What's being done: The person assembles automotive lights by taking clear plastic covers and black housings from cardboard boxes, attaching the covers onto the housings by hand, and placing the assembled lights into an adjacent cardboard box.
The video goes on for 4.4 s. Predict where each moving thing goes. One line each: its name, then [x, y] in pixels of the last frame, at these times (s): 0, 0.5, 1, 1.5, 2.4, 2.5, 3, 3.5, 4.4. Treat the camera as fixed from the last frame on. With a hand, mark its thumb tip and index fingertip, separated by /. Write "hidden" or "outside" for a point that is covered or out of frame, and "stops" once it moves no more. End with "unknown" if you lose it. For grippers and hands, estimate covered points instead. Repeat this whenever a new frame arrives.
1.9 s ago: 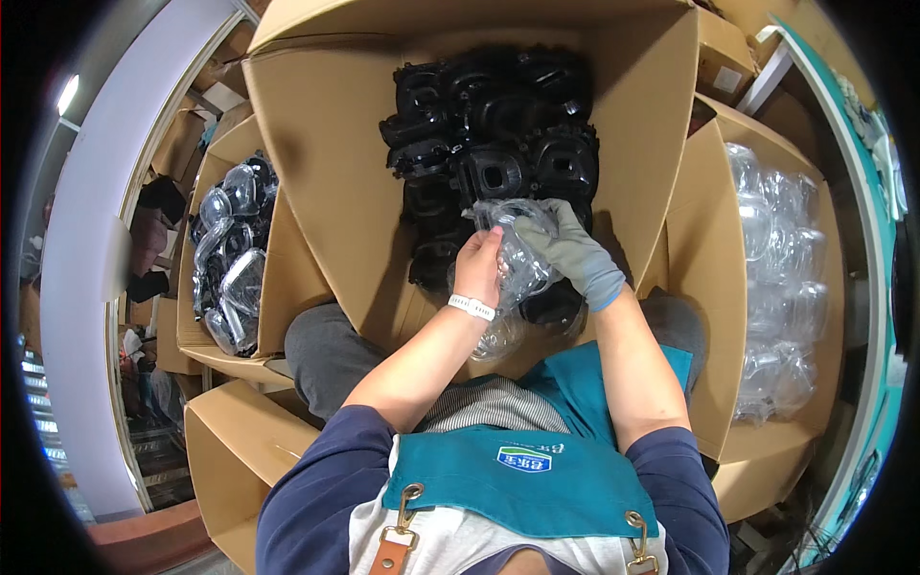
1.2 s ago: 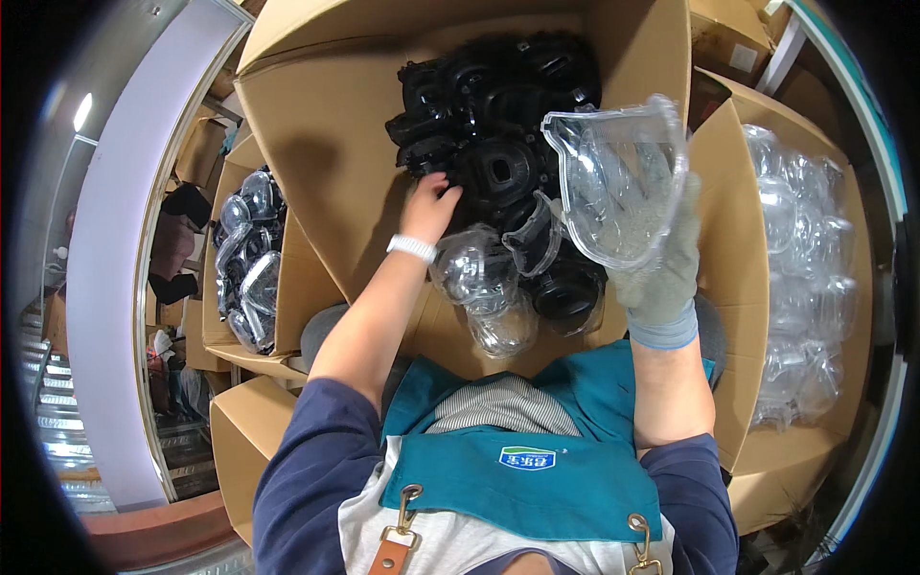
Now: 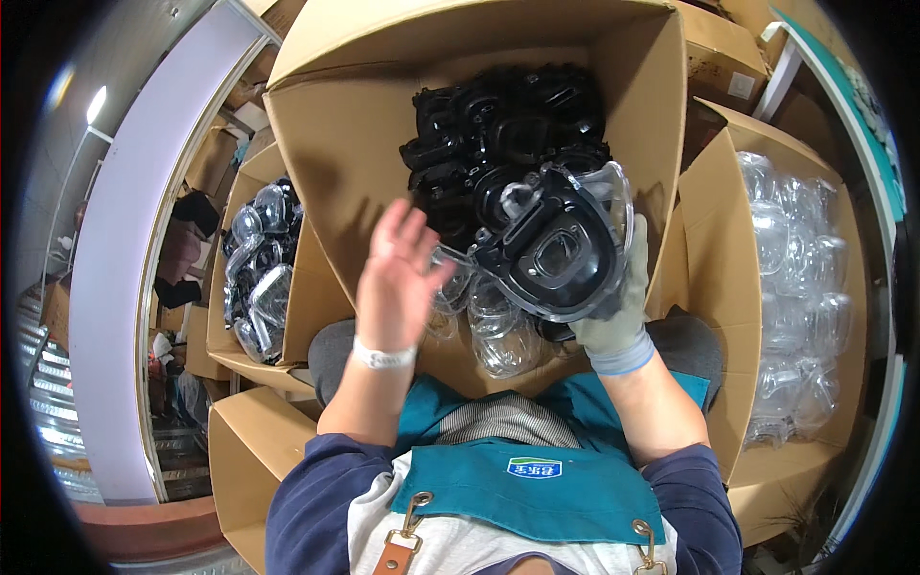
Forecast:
clear plastic cover: [592, 216] [536, 265] [522, 273] [508, 280] [495, 271] [499, 269] [500, 286] [482, 319] [237, 244]
black light housing: [555, 253] [470, 284] [493, 283] [497, 291] [491, 275] [495, 273] [487, 269] [466, 303] [239, 249]
left hand: [401, 247]/[413, 206] [479, 300]/[488, 223] [519, 297]/[499, 226] [482, 268]/[506, 228] [419, 236]/[469, 218] [424, 238]/[470, 221] [423, 252]/[456, 246] [413, 290]/[443, 289] [198, 268]/[215, 243]
right hand: [557, 266]/[571, 211] [534, 308]/[559, 232] [531, 299]/[546, 233] [530, 267]/[539, 222] [533, 288]/[531, 297] [538, 288]/[538, 301] [558, 261]/[536, 255] [547, 317]/[546, 267] [562, 243]/[584, 238]

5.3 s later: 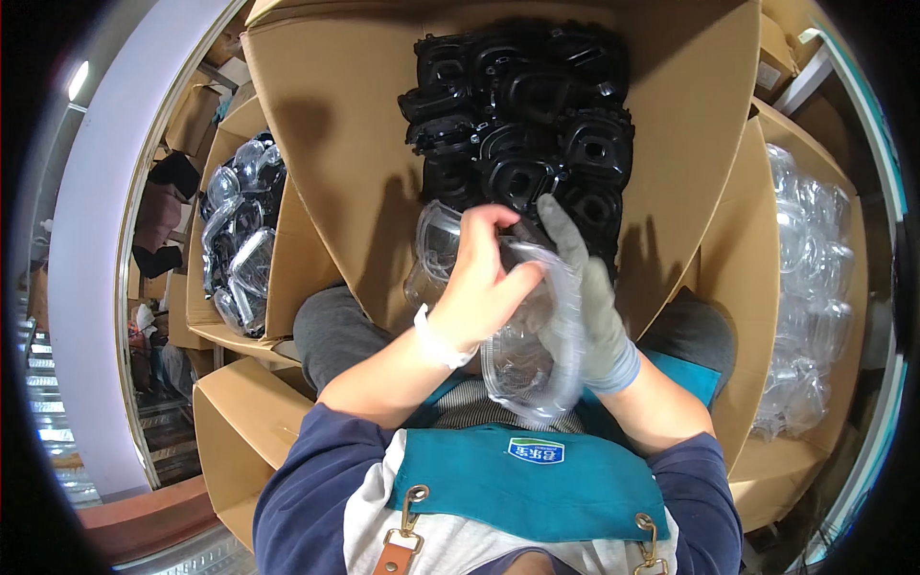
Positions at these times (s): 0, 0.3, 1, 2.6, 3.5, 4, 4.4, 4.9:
clear plastic cover: [535, 333] [563, 305] [591, 254] [557, 266] [520, 203] [492, 246] [519, 275] [520, 291]
black light housing: [520, 178] [520, 178] [523, 165] [551, 276] [532, 232] [521, 250] [530, 260] [529, 276]
left hand: [524, 255]/[509, 220] [549, 197]/[544, 192] [504, 194]/[495, 183] [557, 262]/[518, 208] [433, 183]/[479, 169] [420, 186]/[467, 172] [419, 216]/[465, 226] [419, 235]/[463, 252]
right hand: [537, 299]/[528, 219] [593, 246]/[551, 231] [631, 223]/[590, 206] [591, 233]/[561, 185] [532, 285]/[580, 214] [547, 310]/[546, 299] [579, 257]/[557, 248] [582, 291]/[575, 302]

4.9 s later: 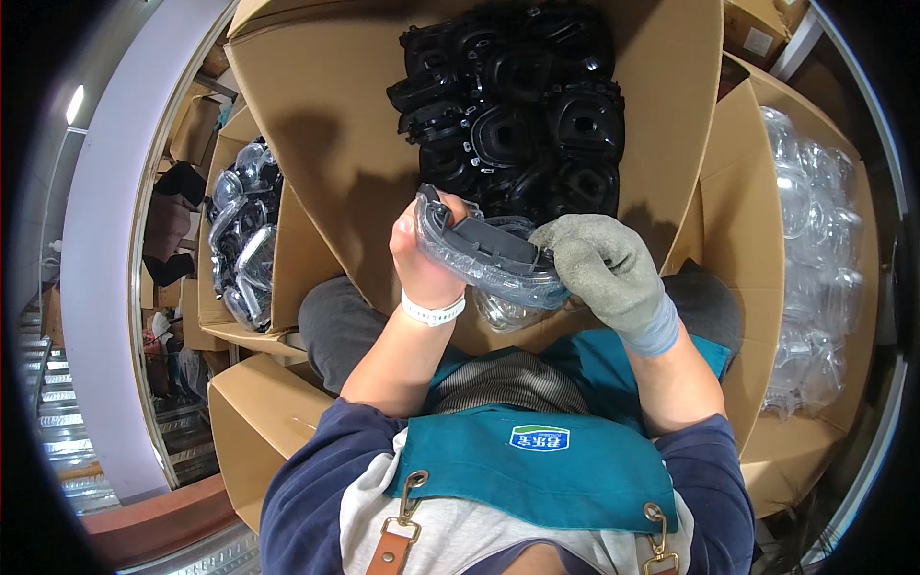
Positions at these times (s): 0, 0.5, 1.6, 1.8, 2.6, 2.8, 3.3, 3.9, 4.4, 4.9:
clear plastic cover: [492, 260] [483, 275] [245, 202] [245, 202] hidden hidden hidden hidden hidden hidden
black light housing: [494, 241] [480, 255] [248, 213] [248, 213] hidden hidden hidden hidden hidden hidden
clear plastic cover: [435, 274] [435, 274] [435, 274] [445, 280] [497, 249] [522, 242] [569, 205] [554, 208] [547, 213] [548, 217]
black light housing: [505, 135] [505, 135] [505, 135] [505, 135] [505, 135] [505, 135] [507, 128] [528, 213] [512, 227] [537, 225]
left hand: [396, 215]/[443, 230] [371, 232]/[432, 217] [273, 201]/[254, 208] [430, 290]/[434, 274] [461, 126]/[497, 171] [484, 142]/[480, 121] [492, 132]/[477, 116] [532, 225]/[524, 167] [517, 234]/[522, 161] [558, 231]/[543, 155]
right hand: [558, 257]/[554, 269] [497, 327]/[520, 272] [509, 262]/[534, 218] [507, 247]/[529, 205] [491, 263]/[515, 185] [555, 201]/[511, 182] [612, 170]/[563, 151] [569, 195]/[577, 159] [558, 235]/[579, 151] [576, 210]/[583, 148]

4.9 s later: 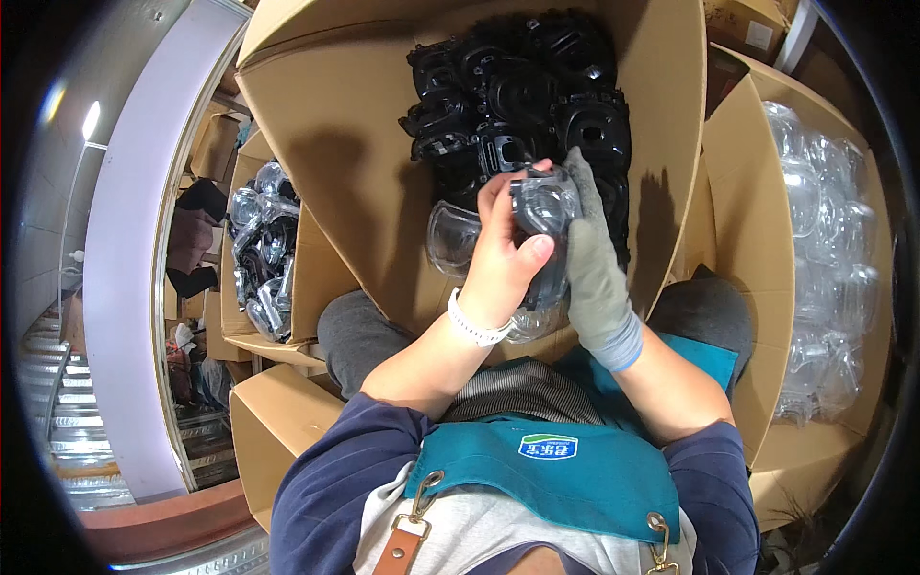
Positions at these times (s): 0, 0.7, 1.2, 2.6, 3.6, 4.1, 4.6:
clear plastic cover: [546, 230] [557, 201] [477, 208] [494, 262] [483, 272] [482, 277] [483, 281]
black light housing: [532, 239] [562, 217] [500, 202] [503, 243] [487, 253] [479, 256] [479, 263]
left hand: [555, 243]/[542, 169] [481, 231]/[510, 197] [405, 191]/[447, 154] [406, 235]/[463, 217] [394, 269]/[445, 233] [393, 255]/[431, 224] [393, 264]/[430, 232]
right hand: [572, 222]/[581, 160] [565, 230]/[626, 163] [543, 263]/[540, 253] [564, 274]/[556, 276] [536, 306]/[546, 287] [507, 328]/[537, 269] [509, 321]/[536, 266]

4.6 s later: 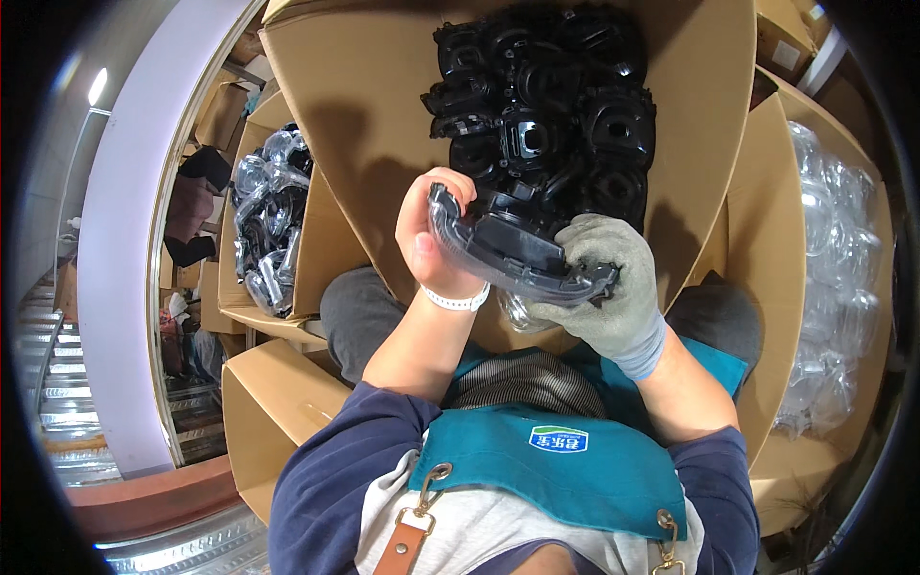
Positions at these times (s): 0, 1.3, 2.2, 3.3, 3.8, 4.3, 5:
clear plastic cover: [515, 266] [508, 215] [404, 250] hidden hidden hidden hidden
black light housing: [519, 246] [517, 229] [407, 253] hidden hidden hidden hidden
clear plastic cover: hidden hidden [520, 249] [533, 245] [537, 223] [662, 245] [511, 263]
black light housing: [532, 138] [532, 138] [532, 138] [532, 138] [532, 138] [545, 142] [498, 238]
left hand: [425, 240]/[459, 210] [469, 185]/[482, 203] [392, 248]/[392, 238] [321, 176]/[301, 176] [498, 172]/[477, 164] [553, 158]/[527, 152] [486, 204]/[464, 170]
right hand: [535, 309]/[569, 255] [529, 288]/[549, 247] [522, 272]/[546, 227] [524, 267]/[549, 221] [527, 229]/[562, 196] [742, 246]/[682, 189] [505, 268]/[511, 199]

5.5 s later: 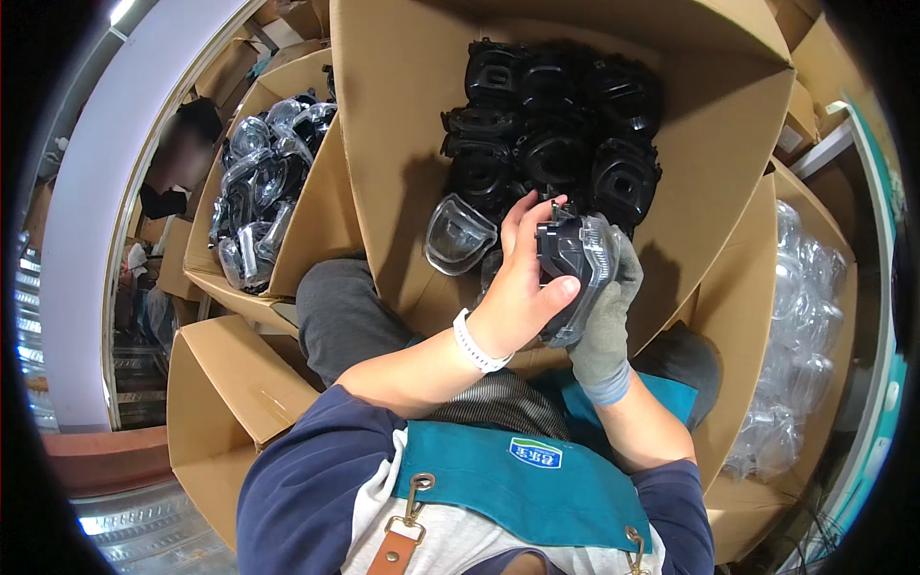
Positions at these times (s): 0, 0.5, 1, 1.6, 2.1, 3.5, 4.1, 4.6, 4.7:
clear plastic cover: [592, 266] [598, 271] [563, 275] [584, 229] [507, 244] [426, 304] [279, 129] [293, 123] [293, 123]
black light housing: [563, 273] [537, 264] [555, 283] [588, 244] [531, 242] [433, 286] [280, 138] [292, 133] [292, 133]
left hand: [584, 289]/[556, 203] [517, 261]/[542, 221] [565, 268]/[549, 227] [529, 229]/[555, 216] [446, 186]/[497, 189] [337, 259]/[377, 242] [239, 104]/[259, 114] [553, 189]/[554, 166] [560, 173]/[557, 140]
right hand: [607, 280]/[609, 229] [608, 310]/[635, 235] [600, 282]/[595, 225] [581, 255]/[642, 209] [555, 302]/[558, 289] [584, 264]/[599, 233] [483, 270]/[514, 239] [494, 291]/[521, 249] [515, 296]/[541, 248]

